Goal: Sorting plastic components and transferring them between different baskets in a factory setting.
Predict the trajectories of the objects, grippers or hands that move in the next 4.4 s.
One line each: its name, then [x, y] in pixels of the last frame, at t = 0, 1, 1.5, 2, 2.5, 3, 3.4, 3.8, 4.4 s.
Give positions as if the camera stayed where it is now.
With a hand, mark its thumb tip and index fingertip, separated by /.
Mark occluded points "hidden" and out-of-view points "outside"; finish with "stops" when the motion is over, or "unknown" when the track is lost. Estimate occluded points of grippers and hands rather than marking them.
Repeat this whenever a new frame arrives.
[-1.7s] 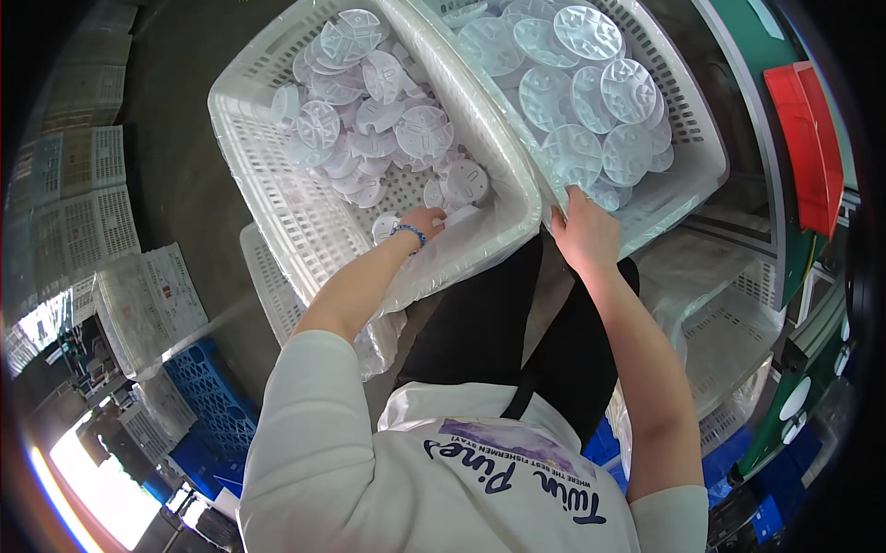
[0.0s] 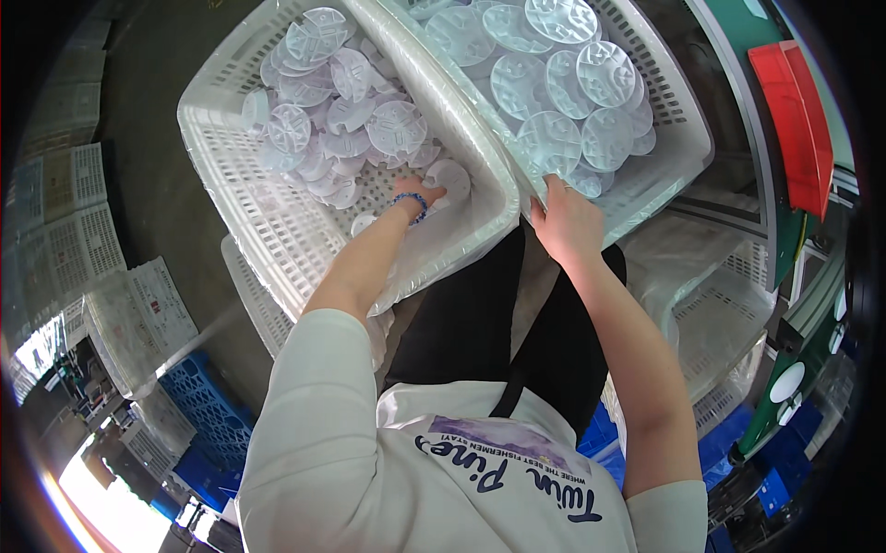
handful of translucent discs: hidden hidden [332, 153] [288, 191] hidden hidden hidden hidden hidden
handful of translucent discs: [396, 129] [396, 129] [396, 129] [396, 129] [396, 129] [395, 125] [355, 171] [258, 347] hidden
left hand: [442, 190]/[409, 174] [323, 197]/[311, 180] [353, 144]/[321, 153] [258, 215]/[258, 206] [263, 266]/[258, 244] [397, 124]/[379, 129] [332, 179]/[338, 175] [234, 327]/[214, 308] [378, 80]/[348, 57]

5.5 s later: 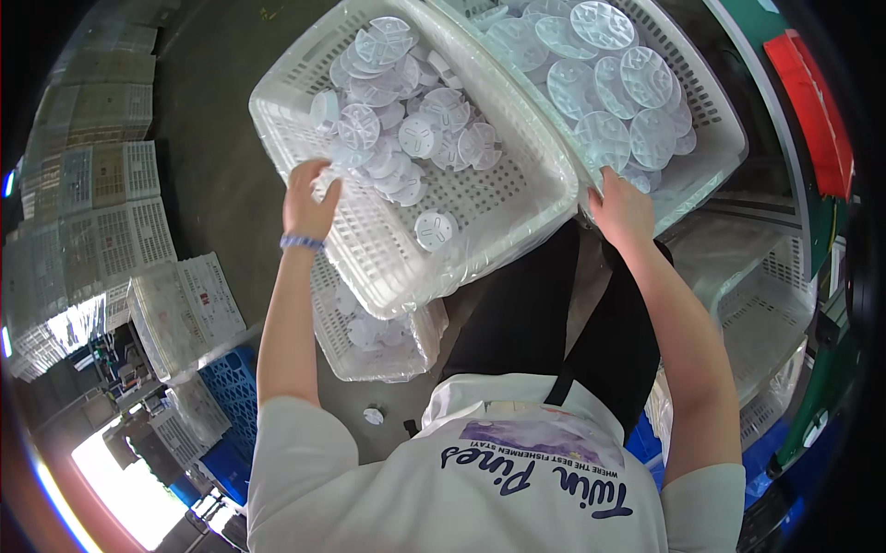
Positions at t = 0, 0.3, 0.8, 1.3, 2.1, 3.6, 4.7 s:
handful of translucent discs: [357, 126] [362, 130] [368, 135] [372, 134] [279, 280] hidden hidden
left hand: [336, 187]/[322, 163] [363, 159]/[360, 116] [344, 166]/[349, 121] [360, 139]/[372, 104] [279, 285]/[259, 268] [273, 215]/[283, 193] [412, 196]/[379, 167]
right hand: [593, 191]/[606, 178] [590, 198]/[601, 181] [592, 198]/[601, 180] [591, 199]/[600, 182] [591, 183]/[606, 166] [588, 168]/[591, 144] [580, 176]/[589, 156]

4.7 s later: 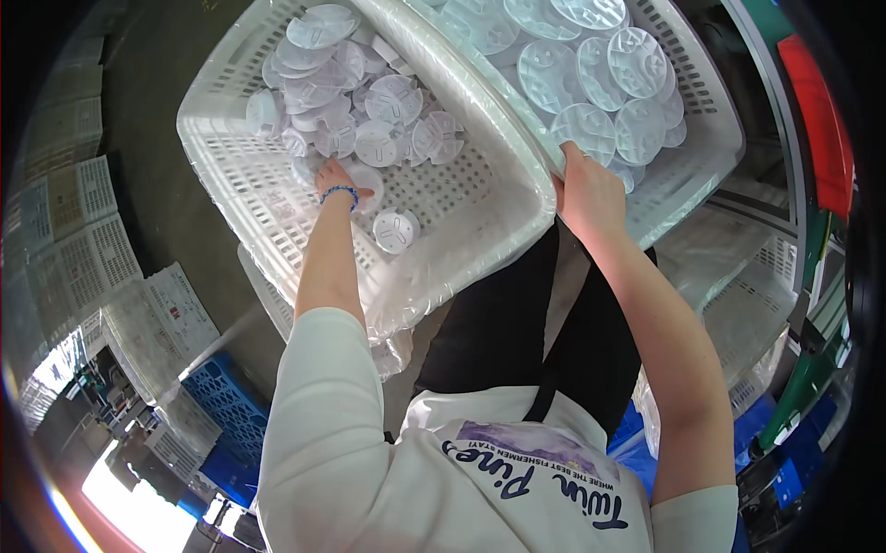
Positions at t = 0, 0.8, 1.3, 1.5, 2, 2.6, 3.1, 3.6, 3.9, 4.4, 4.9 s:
handful of translucent discs: [346, 182] [224, 300] hidden hidden hidden hidden hidden hidden hidden hidden hidden
handful of translucent discs: [377, 141] [377, 141] [370, 146] [370, 146] [386, 153] [388, 109] [234, 246] hidden hidden hidden hidden
handful of translucent discs: hidden hidden hidden hidden hidden [421, 147] [421, 147] [421, 147] [412, 145] [448, 176] [270, 324]
left hand: [367, 193]/[330, 165] [210, 280]/[188, 272] [375, 155]/[348, 135] [383, 150]/[346, 132] [396, 158]/[378, 142] [393, 98]/[367, 101] [226, 252]/[196, 229] [319, 192]/[306, 165] [418, 153]/[391, 129] [436, 173]/[431, 163] [256, 330]/[250, 311]
right hand: [555, 178]/[566, 155] [558, 165]/[564, 138] [559, 176]/[564, 152] [555, 179]/[561, 154] [554, 180]/[561, 157] [554, 178]/[562, 156] [569, 163]/[573, 139] [566, 167]/[572, 143] [556, 177]/[563, 157] [550, 173]/[559, 159] [567, 162]/[569, 140]

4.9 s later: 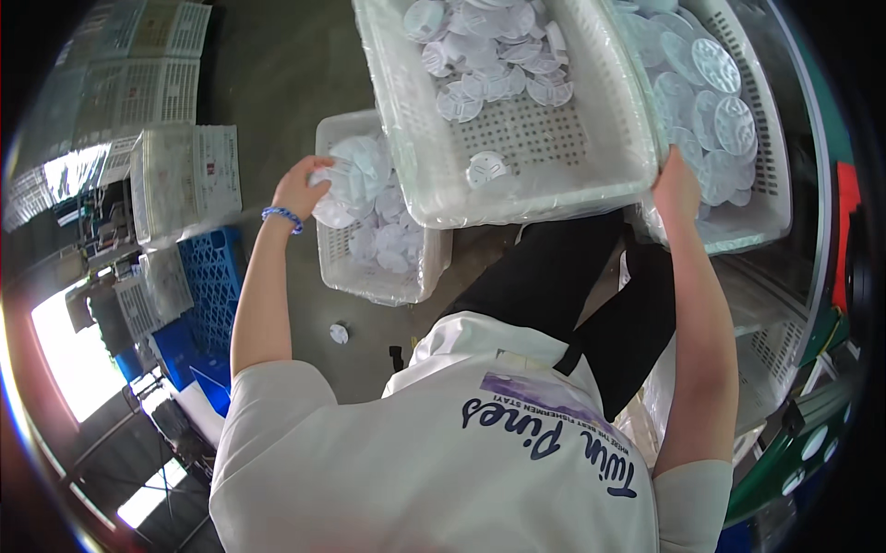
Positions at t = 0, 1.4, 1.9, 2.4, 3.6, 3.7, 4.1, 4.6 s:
white plastic-lined basket: [504, 97] [514, 85] [506, 86] [504, 91] [516, 97] [507, 97] [499, 94] [509, 79]
round white plastic cap with discs: [487, 170] [488, 125] [475, 119] hidden hidden hidden hidden hidden
handful of translucent discs: hidden hidden hidden [487, 88] [536, 99] [486, 65] hidden hidden
left hand: [327, 179]/[331, 159] [488, 130]/[468, 121] [452, 112]/[454, 112] [429, 115]/[429, 99] [504, 84]/[491, 87] [473, 62]/[449, 53] [347, 124]/[333, 105] [466, 50]/[466, 65]

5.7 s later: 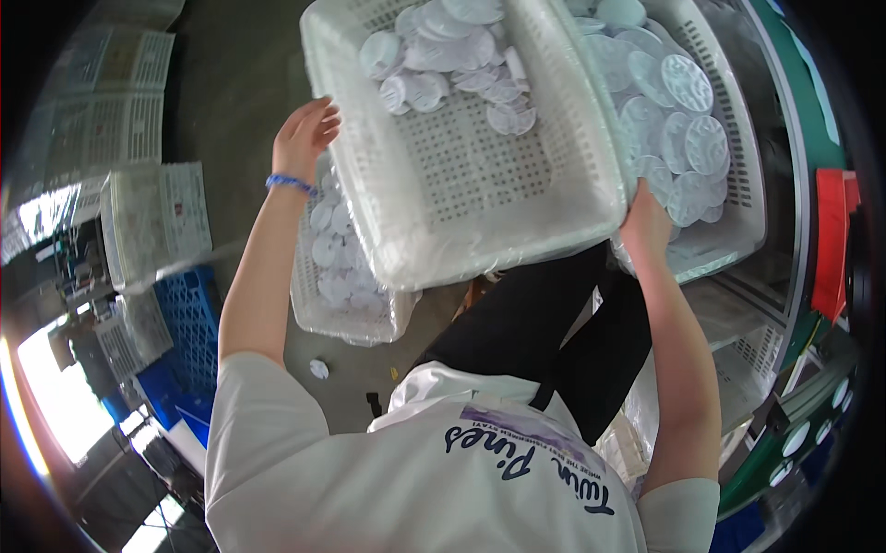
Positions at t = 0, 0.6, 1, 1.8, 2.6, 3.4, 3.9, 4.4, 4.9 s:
white plastic-lined basket: [462, 135] [478, 121] [470, 136] [469, 113] [466, 123] [455, 89] [451, 112] [460, 111] [468, 107]
handful of large translucent discs: [457, 17] [476, 0] [336, 75] hidden hidden hidden hidden hidden hidden
handful of translucent discs: hidden hidden [446, 42] [423, 40] [294, 112] hidden hidden hidden hidden
handful of translucent discs: hidden hidden hidden hidden [439, 45] [393, 57] [434, 78] [326, 241] hidden
left hand: [319, 110]/[327, 102] [480, 9]/[421, 11] [308, 96]/[314, 83] [420, 34]/[383, 38] [268, 123]/[293, 112] [410, 63]/[410, 73] [407, 72]/[412, 72] [306, 187]/[301, 166] [382, 65]/[383, 71]
right hand: [628, 203]/[641, 188] [625, 216]/[637, 194] [631, 209]/[641, 194] [614, 211]/[629, 192] [630, 207]/[640, 189] [613, 205]/[616, 198] [612, 208]/[617, 200] [622, 199]/[632, 187] [622, 214]/[633, 200]

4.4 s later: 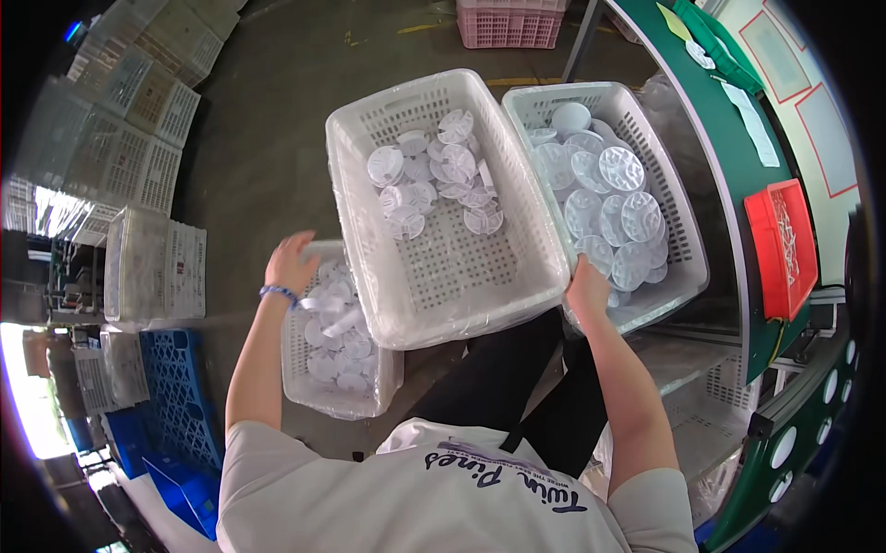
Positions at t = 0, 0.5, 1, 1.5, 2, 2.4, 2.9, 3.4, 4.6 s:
white plastic-lined basket: [443, 213] [449, 210] [447, 207] [442, 220] [440, 221] [456, 216] [451, 216] [440, 232] [446, 222]
round white plastic cap: [386, 165] [384, 167] [376, 161] [285, 252] hidden hidden hidden hidden hidden
handful of translucent discs: hidden hidden hidden hidden [391, 168] [397, 169] [388, 164] [300, 278] hidden
left hand: [318, 262]/[315, 245] [382, 170]/[382, 176] [376, 159]/[371, 170] [274, 236]/[275, 219] [401, 183]/[394, 167] [396, 181]/[399, 168] [377, 162]/[378, 149] [285, 260]/[288, 240] [396, 201]/[395, 189]

